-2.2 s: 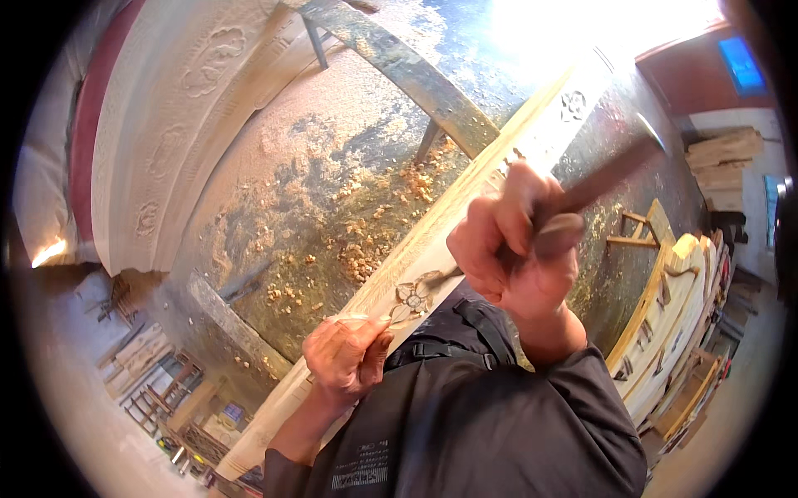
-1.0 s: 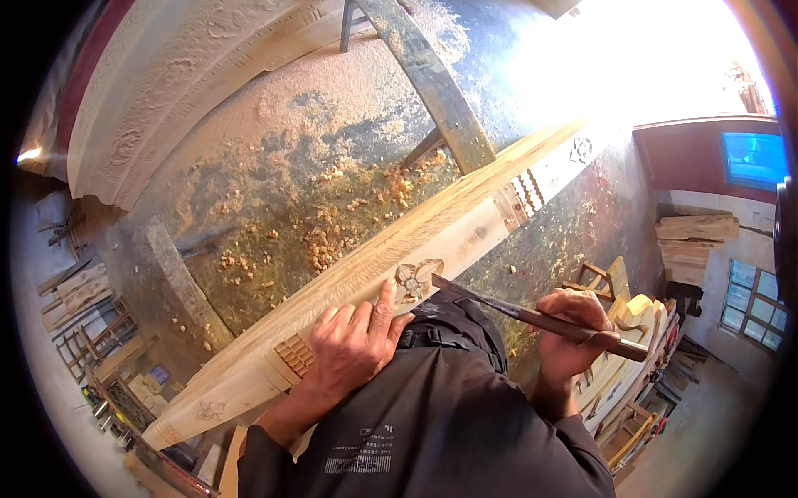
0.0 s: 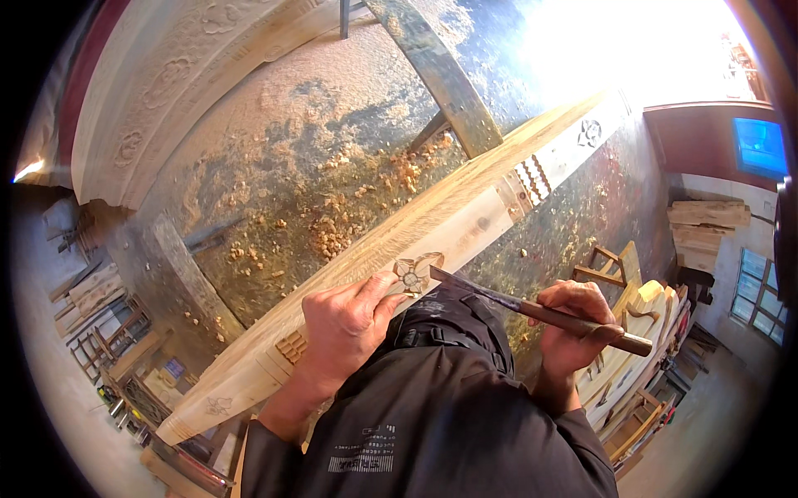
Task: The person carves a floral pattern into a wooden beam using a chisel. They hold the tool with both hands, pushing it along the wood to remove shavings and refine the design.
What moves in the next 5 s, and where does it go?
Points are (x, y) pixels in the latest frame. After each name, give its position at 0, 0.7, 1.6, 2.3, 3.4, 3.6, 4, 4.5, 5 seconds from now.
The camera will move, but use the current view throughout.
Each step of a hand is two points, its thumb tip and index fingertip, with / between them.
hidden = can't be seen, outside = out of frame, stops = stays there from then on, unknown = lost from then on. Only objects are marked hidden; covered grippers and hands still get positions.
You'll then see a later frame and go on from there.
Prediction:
wood-handled carving chisel: (534, 310) (530, 308) (536, 280) (518, 204) (494, 188) (490, 185) (490, 186) (485, 186) (471, 177)
left hand: (398, 298)/(392, 277) (418, 323)/(388, 311) (444, 340)/(436, 323) (530, 209)/(526, 173) (523, 191)/(504, 173) (518, 184)/(498, 173) (516, 179)/(497, 172) (514, 176)/(494, 163) (501, 162)/(481, 153)
right hand: (630, 336)/(549, 296) (628, 336)/(546, 297) (623, 294)/(557, 260) (579, 173)/(542, 175) (545, 162)/(521, 156) (537, 152)/(515, 150) (539, 148)/(515, 144) (538, 142)/(514, 138) (519, 107)/(490, 109)

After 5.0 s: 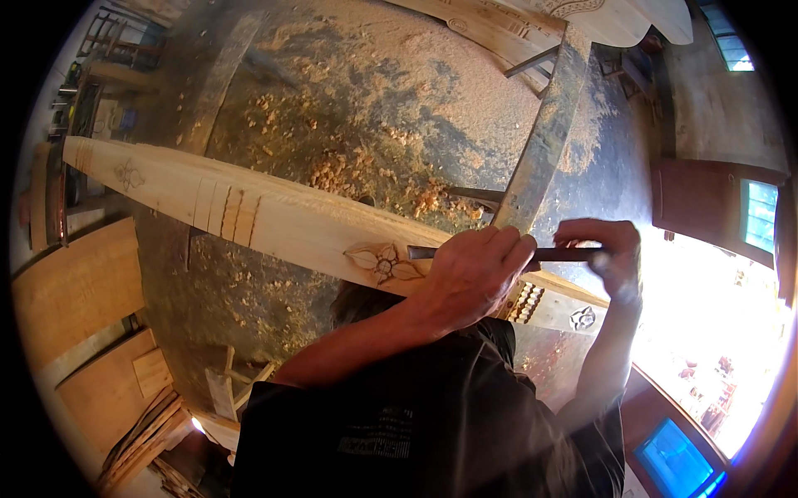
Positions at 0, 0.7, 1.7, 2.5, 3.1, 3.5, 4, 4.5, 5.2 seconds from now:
right hand: (592, 252)/(563, 232) (677, 189)/(592, 187) (686, 186)/(611, 171) (684, 235)/(611, 212) (691, 239)/(611, 212) (698, 227)/(616, 193) (681, 213)/(601, 187) (670, 218)/(589, 194) (668, 239)/(583, 209)

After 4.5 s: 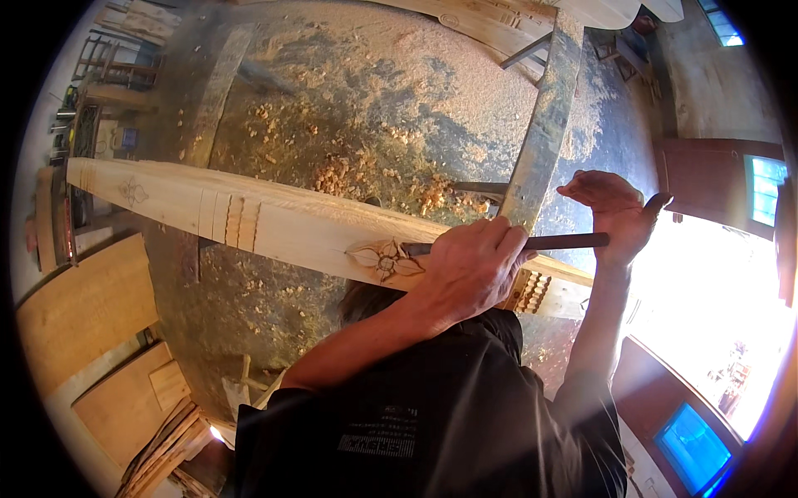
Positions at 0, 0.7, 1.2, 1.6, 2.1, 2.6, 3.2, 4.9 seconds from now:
wood-handled carving chisel: (503, 245) (501, 250) (500, 310) (488, 301) (479, 292) (495, 267) (499, 261) (499, 269)
left hand: (528, 254)/(520, 243) (524, 259)/(520, 242) (500, 317)/(519, 297) (513, 324)/(516, 296) (508, 314)/(504, 287) (514, 288)/(524, 262) (530, 279)/(523, 253) (522, 287)/(523, 259)
right hand: (673, 197)/(588, 178) (672, 218)/(583, 194) (546, 319)/(545, 294) (531, 328)/(530, 305) (525, 318)/(521, 297) (550, 286)/(540, 266) (558, 270)/(545, 252) (556, 284)/(548, 267)

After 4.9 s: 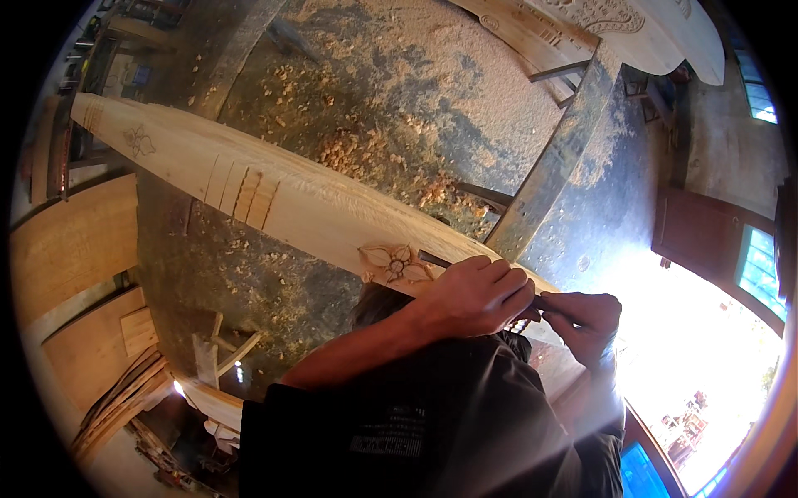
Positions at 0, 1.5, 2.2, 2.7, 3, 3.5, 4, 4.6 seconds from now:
left hand: (517, 308)/(524, 284) (516, 313)/(519, 287) (517, 311)/(514, 293) (516, 308)/(520, 282) (525, 300)/(521, 279) (527, 290)/(522, 275) (512, 305)/(528, 287) (518, 302)/(525, 277)

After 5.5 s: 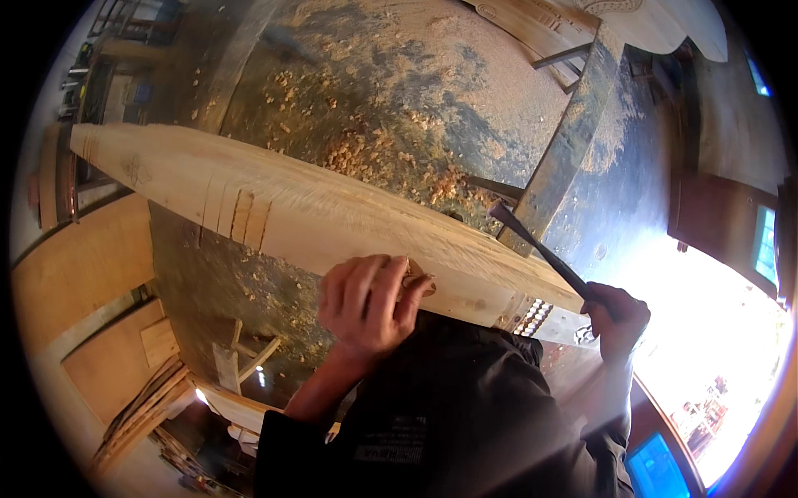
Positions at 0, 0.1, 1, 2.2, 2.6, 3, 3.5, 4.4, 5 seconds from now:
wood-handled carving chisel: (549, 258) (549, 263) (495, 300) (498, 284) (498, 274) (499, 280) (503, 279) (507, 294) (506, 293)
left hand: (426, 280)/(408, 265) (415, 272)/(399, 258) (470, 300)/(483, 275) (472, 285)/(481, 268) (471, 277)/(477, 258) (471, 282)/(479, 264) (369, 267)/(361, 257) (501, 322)/(509, 310) (506, 322)/(516, 307)
right hand: (588, 309)/(586, 293) (586, 311)/(585, 293) (540, 327)/(544, 310) (553, 303)/(555, 286) (554, 295)/(554, 275) (555, 297)/(553, 278) (572, 315)/(567, 296) (554, 312)/(550, 289) (560, 316)/(556, 294)

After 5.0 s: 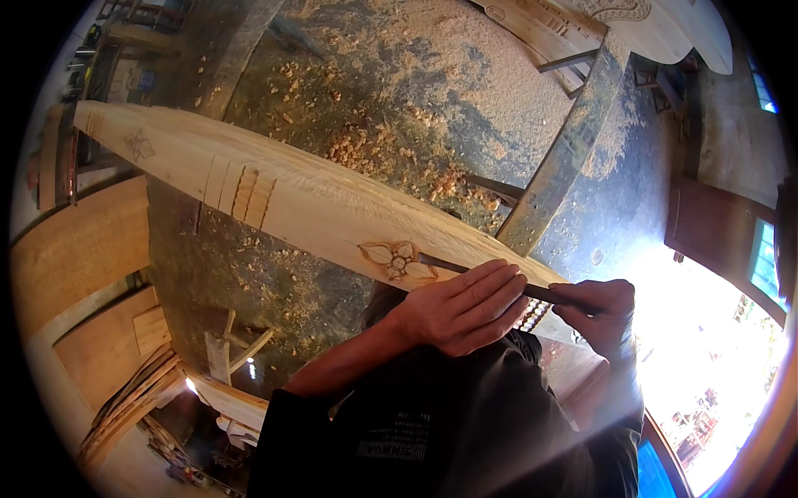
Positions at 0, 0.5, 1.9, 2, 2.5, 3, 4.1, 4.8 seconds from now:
wood-handled carving chisel: (505, 284) (524, 292) (523, 287) (522, 285) (531, 283) (538, 249) (532, 276) (536, 264)
left hand: (505, 312)/(515, 297) (522, 334)/(541, 314) (533, 303)/(552, 272) (531, 302)/(550, 272) (543, 296)/(548, 273) (542, 264)/(554, 233) (544, 291)/(557, 253) (547, 281)/(555, 248)
right hand: (558, 308)/(554, 286) (580, 322)/(576, 300) (576, 301)/(571, 282) (575, 299)/(570, 279) (676, 267)/(603, 259) (692, 214)/(614, 214) (598, 290)/(588, 265) (682, 228)/(605, 214)

